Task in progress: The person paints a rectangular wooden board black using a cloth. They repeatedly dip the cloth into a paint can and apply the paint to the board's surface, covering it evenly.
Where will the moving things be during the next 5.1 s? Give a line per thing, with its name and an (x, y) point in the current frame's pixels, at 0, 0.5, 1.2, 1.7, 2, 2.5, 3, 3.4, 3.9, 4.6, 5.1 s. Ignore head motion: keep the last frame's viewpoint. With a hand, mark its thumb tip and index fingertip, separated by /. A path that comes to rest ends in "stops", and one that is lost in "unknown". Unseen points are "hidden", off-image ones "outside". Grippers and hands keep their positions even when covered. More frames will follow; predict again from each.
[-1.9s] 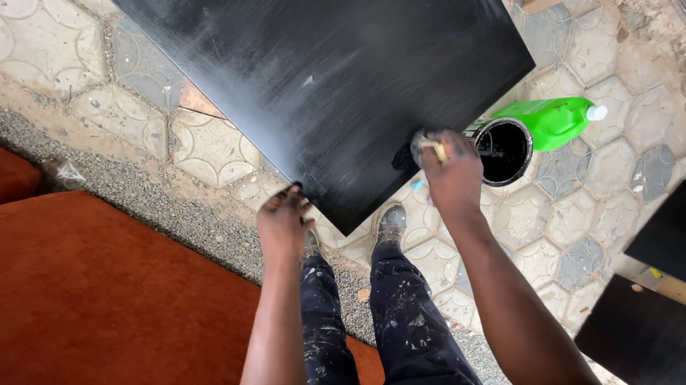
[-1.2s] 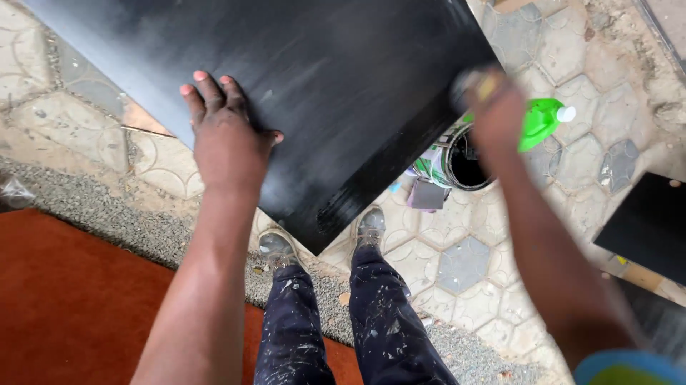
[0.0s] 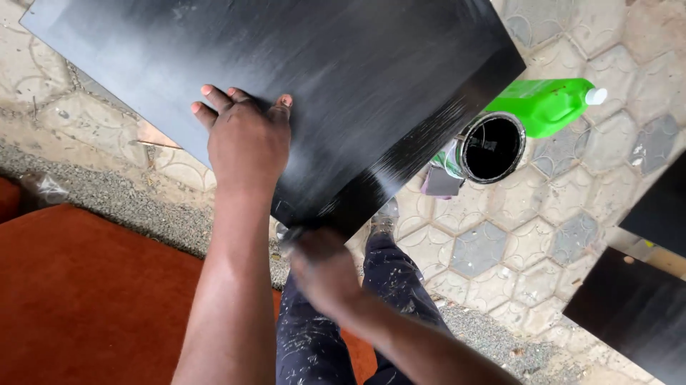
paint-soaked cloth pad: (297, 240) (384, 182) (391, 147) (472, 194) (491, 142) (473, 143) (480, 157) (474, 162) (475, 161) (493, 138) (388, 123)
left hand: (288, 100)/(231, 93) (283, 99)/(235, 91) (267, 100)/(231, 90) (366, 212)/(386, 232) (492, 234)/(489, 216) (491, 204)/(476, 191) (467, 191)/(454, 176) (458, 191)/(446, 172) (452, 192)/(444, 170) (378, 174)/(385, 187) (261, 125)/(230, 79)
right hand: (303, 239)/(308, 247) (396, 170)/(388, 168) (388, 139)/(399, 136) (464, 197)/(473, 188) (490, 142)/(495, 134) (471, 144)/(468, 142) (485, 147)/(486, 150) (476, 154)/(481, 156) (475, 147)/(479, 154) (504, 140)/(490, 119) (382, 125)/(386, 117)

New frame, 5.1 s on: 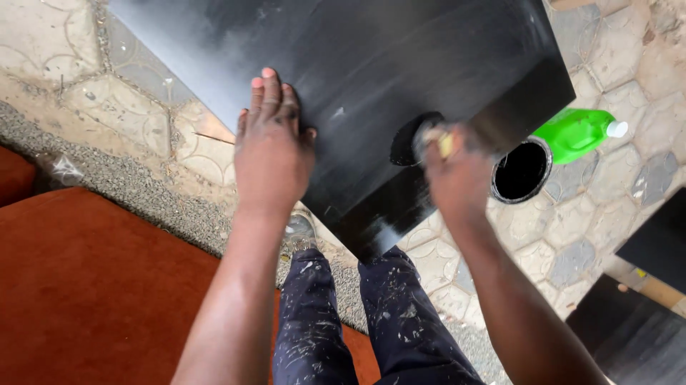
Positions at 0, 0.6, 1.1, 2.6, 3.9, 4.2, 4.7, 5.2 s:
paint-soaked cloth pad: (434, 142) (556, 61) (358, 218) (567, 36) (568, 7) (296, 198) (538, 188) (494, 166)
left hand: (312, 132)/(287, 85) (336, 108)/(280, 84) (326, 93)/(280, 83) (314, 107)/(285, 85) (311, 102)/(282, 88) (286, 75)/(281, 103) (477, 240)/(480, 252) (520, 238)/(505, 222)
right hand: (429, 144)/(432, 136) (535, 71)/(553, 59) (375, 221)/(368, 221) (556, 36)/(558, 27) (559, 9)/(561, 1) (306, 199)/(305, 193) (539, 188)/(543, 180) (494, 163)/(495, 160)

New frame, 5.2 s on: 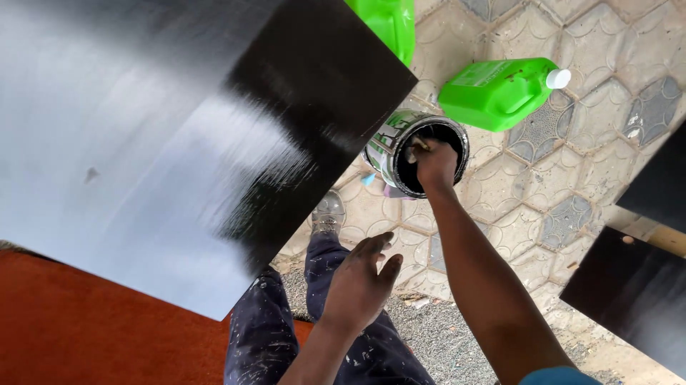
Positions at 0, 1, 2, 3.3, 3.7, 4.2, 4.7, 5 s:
paint-soaked cloth pad: (416, 150) (420, 161) (445, 170) (155, 212) outside (202, 171) (94, 258) outside
left hand: (398, 258)/(391, 235) (391, 224)/(381, 206) (390, 246)/(401, 240) (19, 199)/outside (31, 193)/outside (13, 195)/outside (21, 193)/outside (8, 195)/outside
right hand: (414, 147)/(418, 142) (426, 145)/(429, 155) (447, 153)/(435, 155) (163, 211)/(170, 207) outside (195, 182)/(208, 165) (92, 263)/(113, 247) outside

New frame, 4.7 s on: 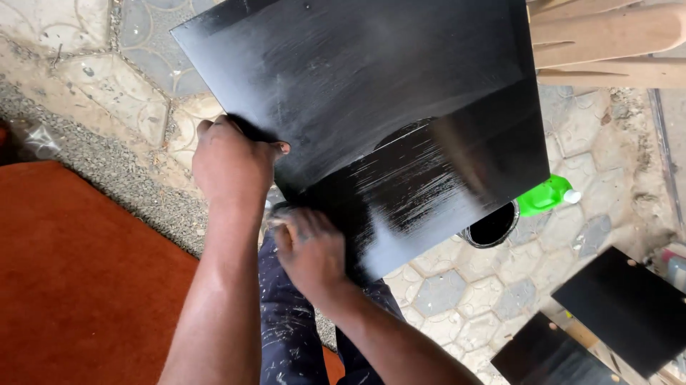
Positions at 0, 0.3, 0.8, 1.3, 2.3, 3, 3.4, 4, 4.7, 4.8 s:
paint-soaked cloth pad: (281, 217) (514, 89) (311, 191) (358, 177) (263, 225) (327, 188) (514, 72) (404, 233) (471, 216) (467, 209)
left hand: (285, 154)/(241, 136) (283, 153)/(240, 140) (255, 125)/(230, 130) (253, 129)/(234, 131) (246, 123)/(231, 131) (248, 124)/(232, 133) (250, 122)/(234, 136) (340, 207)/(335, 216) (490, 277)/(478, 259) (490, 276)/(476, 257)
right hand: (280, 221)/(298, 213) (498, 90)/(508, 88) (312, 190)/(325, 186) (353, 171)/(376, 156) (255, 229)/(254, 219) (341, 194)/(344, 191) (508, 72)/(521, 63) (396, 236)/(405, 224) (470, 215)/(472, 211) (467, 210)/(467, 205)

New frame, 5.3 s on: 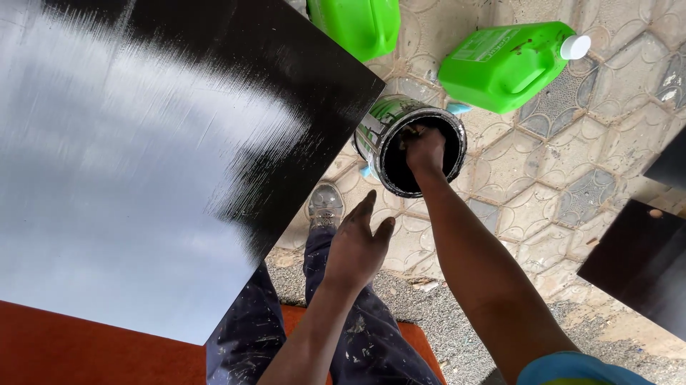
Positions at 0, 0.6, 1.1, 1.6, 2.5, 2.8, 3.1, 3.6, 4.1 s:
paint-soaked cloth pad: (411, 136) (407, 160) (410, 162) (407, 163) (129, 169) outside (22, 132) (72, 103) outside
left hand: (390, 221)/(374, 194) (383, 207)/(374, 172) (376, 211)/(371, 170) (380, 209)/(374, 172) outside/(10, 314) outside outside outside outside
right hand: (403, 133)/(405, 137) (411, 151)/(411, 151) (410, 151)/(421, 156) (405, 146)/(415, 156) (144, 163)/(112, 145) outside outside/(25, 76) (68, 106)/(75, 92) outside

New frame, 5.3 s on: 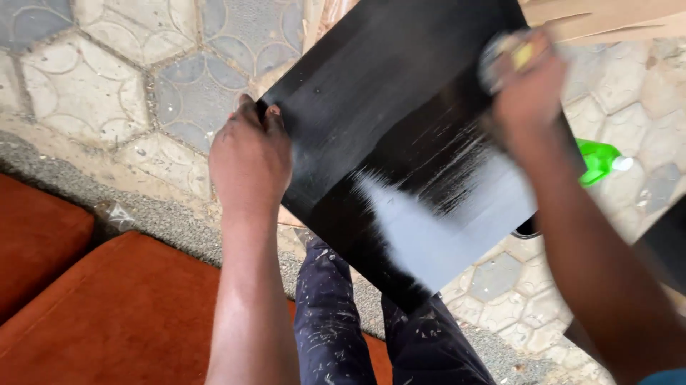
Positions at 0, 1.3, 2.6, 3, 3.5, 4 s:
paint-soaked cloth pad: (506, 60) (542, 7) (396, 220) (357, 226) (406, 207) (516, 210)
left hand: (270, 109)/(245, 102) (261, 104)/(248, 98) (224, 148)/(210, 135) (218, 138)/(217, 129) (269, 109)/(264, 105) (230, 131)/(205, 143)
right hand: (490, 63)/(506, 49) (537, 2)/outside (401, 213)/(399, 198) (361, 220)/(359, 205) (409, 200)/(412, 186) (524, 211)/(520, 202)

